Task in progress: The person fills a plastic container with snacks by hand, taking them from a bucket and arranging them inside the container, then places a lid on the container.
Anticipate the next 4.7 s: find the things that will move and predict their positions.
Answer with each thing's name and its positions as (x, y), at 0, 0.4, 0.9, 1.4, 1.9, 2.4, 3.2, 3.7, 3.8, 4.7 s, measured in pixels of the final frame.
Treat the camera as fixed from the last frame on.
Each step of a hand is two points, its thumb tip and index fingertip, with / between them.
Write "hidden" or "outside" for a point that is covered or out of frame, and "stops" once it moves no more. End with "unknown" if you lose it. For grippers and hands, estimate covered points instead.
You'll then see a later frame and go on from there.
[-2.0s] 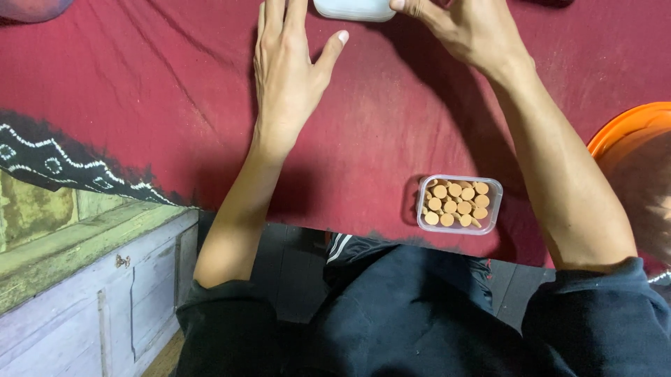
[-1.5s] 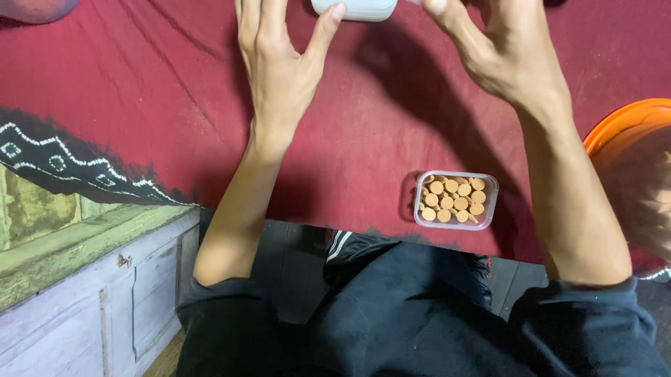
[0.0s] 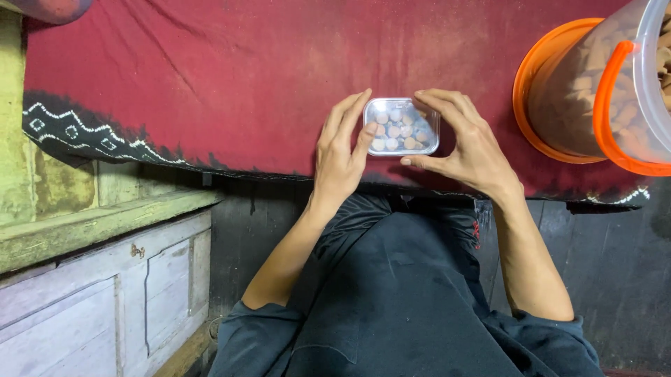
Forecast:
clear plastic container of brown cone snacks: (402, 129) (403, 132) (401, 133) (401, 134) (400, 134) (400, 134) (408, 168) (389, 171) (382, 168) (401, 177)
clear plastic lid: (402, 126) (403, 129) (401, 131) (401, 131) (400, 131) (400, 130) (409, 166) (390, 169) (383, 166) (402, 175)
left hand: (378, 123)/(371, 90) (382, 127)/(380, 91) (374, 128)/(377, 93) (372, 129)/(375, 94) (372, 129)/(375, 94) (371, 129)/(373, 95) (397, 151)/(403, 126) (366, 143)/(384, 134) (353, 145)/(372, 132) (371, 158)/(387, 152)
right hand: (406, 160)/(415, 96) (404, 165)/(415, 98) (398, 157)/(419, 90) (398, 155)/(417, 91) (398, 154)/(417, 91) (399, 155)/(416, 91) (426, 157)/(412, 123) (408, 157)/(396, 132) (410, 165)/(396, 137) (433, 158)/(408, 141)

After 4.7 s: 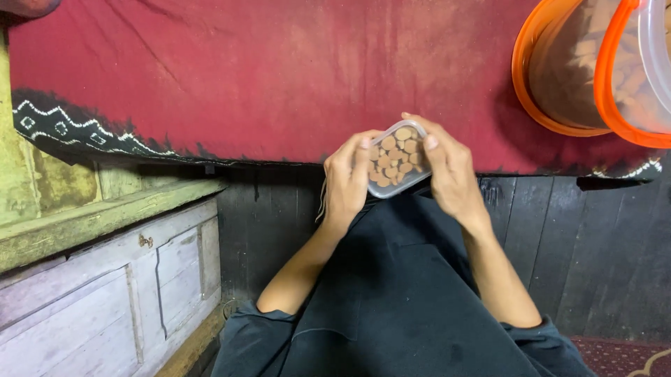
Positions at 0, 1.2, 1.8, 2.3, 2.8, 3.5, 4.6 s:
clear plastic container of brown cone snacks: (398, 160) (409, 182) (403, 198) (411, 158) (406, 121) (407, 118) (397, 117)
clear plastic lid: (398, 158) (410, 174) (403, 192) (411, 154) (406, 118) (407, 116) (397, 115)
left hand: (365, 142)/(383, 135) (375, 203)/(405, 179) (347, 228)/(387, 213) (394, 186)/(401, 128) (403, 130)/(404, 88) (375, 145)/(383, 90) (375, 128)/(368, 122)
right hand: (430, 139)/(404, 122) (419, 136)/(392, 137) (460, 223)/(431, 202) (430, 181)/(434, 132) (415, 140)/(414, 93) (442, 154)/(438, 88) (427, 85)/(424, 75)

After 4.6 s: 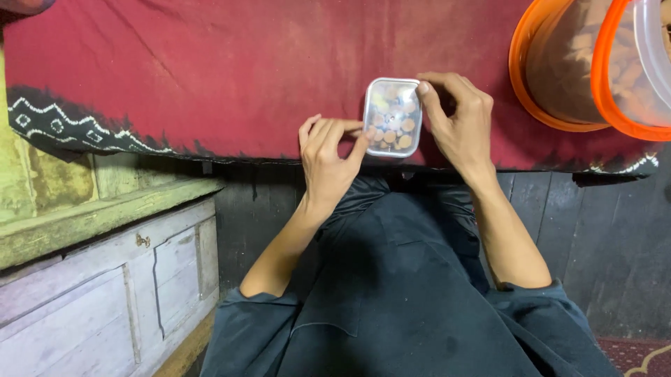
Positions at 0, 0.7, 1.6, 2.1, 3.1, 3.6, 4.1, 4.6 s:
clear plastic container of brown cone snacks: (393, 118) (393, 130) (381, 166) (397, 197) (406, 179) (407, 193) (388, 195) (401, 133)
clear plastic lid: (393, 116) (393, 128) (381, 164) (397, 195) (405, 175) (407, 177) (388, 192) (401, 131)
left hand: (372, 129)/(365, 124) (370, 133)/(370, 97) (379, 209)/(388, 182) (376, 264)/(406, 246) (378, 227)/(400, 188) (353, 213)/(391, 189) (336, 238)/(366, 222) (391, 141)/(389, 100)
right hand: (421, 86)/(419, 77) (416, 132)/(424, 97) (382, 210)/(394, 128) (450, 243)/(402, 227) (457, 172)/(427, 153) (467, 195)/(431, 184) (434, 213)/(406, 183) (396, 153)/(410, 97)

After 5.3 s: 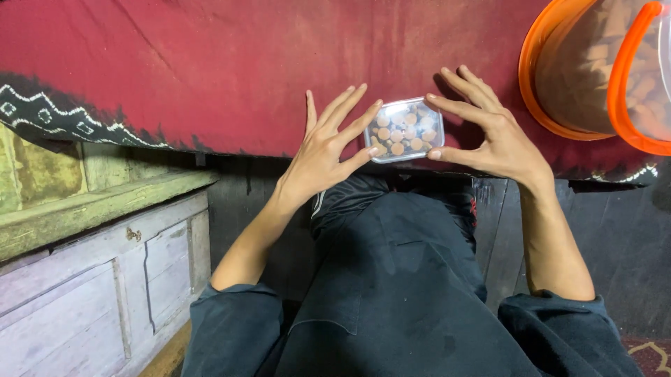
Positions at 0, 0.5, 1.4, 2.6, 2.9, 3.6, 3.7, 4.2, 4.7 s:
clear plastic container of brown cone snacks: (404, 131) (404, 130) (399, 140) (395, 175) (391, 175) (390, 113) (397, 89) (386, 53) outside
clear plastic lid: (404, 129) (404, 128) (399, 138) (395, 172) (391, 173) (391, 110) (399, 86) (386, 51) outside
left hand: (377, 154)/(381, 105) (370, 133)/(366, 111) (388, 154)/(362, 109) (375, 187)/(349, 156) (372, 188)/(342, 152) (367, 126)/(348, 94) (368, 117)/(352, 81) (381, 92)/(356, 60) outside
right hand: (433, 162)/(428, 102) (443, 141)/(436, 108) (429, 166)/(437, 122) (441, 197)/(444, 147) (436, 201)/(439, 147) (397, 155)/(414, 121) (393, 133)/(415, 106) (404, 87)/(435, 44) outside

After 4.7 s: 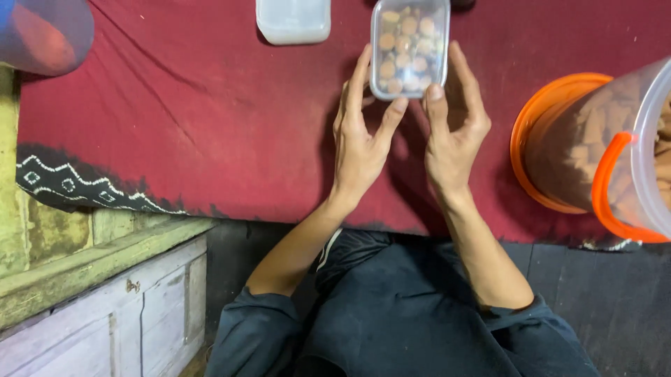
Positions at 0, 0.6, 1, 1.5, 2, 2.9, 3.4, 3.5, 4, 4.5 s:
clear plastic container of brown cone snacks: (409, 48) outside outside outside outside outside outside outside outside outside
clear plastic lid: (409, 46) outside outside outside hidden hidden hidden hidden hidden hidden
left hand: (408, 104)/(369, 54) outside outside outside outside outside outside outside outside outside
right hand: (428, 91)/(455, 50) outside outside outside outside outside outside outside outside outside

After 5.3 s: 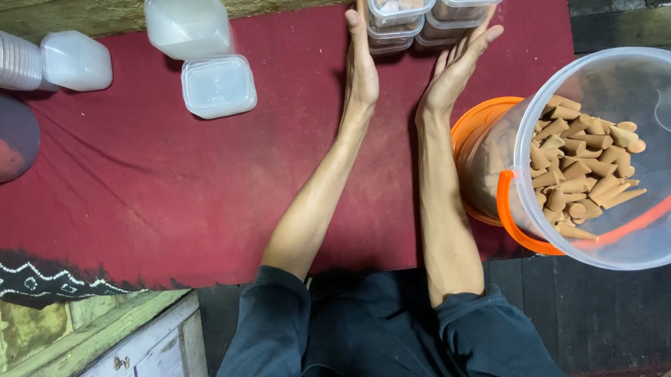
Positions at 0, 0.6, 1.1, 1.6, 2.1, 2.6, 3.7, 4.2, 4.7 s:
clear plastic container of brown cone snacks: (399, 9) (399, 4) outside (411, 0) (414, 2) outside outside hidden hidden
clear plastic lid: (401, 3) outside outside outside outside outside hidden hidden hidden
stack of filled clear containers: (392, 38) (391, 33) (394, 29) (402, 15) stops
stack of filled clear containers: (453, 20) (452, 16) (455, 5) stops
left hand: (351, 24)/outside (349, 29)/outside (362, 41)/(358, 6) (410, 27)/outside (403, 19)/outside (409, 20)/outside (200, 29)/(178, 25) (201, 54)/(188, 54) (181, 40)/(172, 43)
right hand: (495, 46)/(492, 1) (500, 56)/(479, 17) (487, 64)/(471, 22) (475, 27)/outside (462, 19)/outside (463, 21)/outside unknown

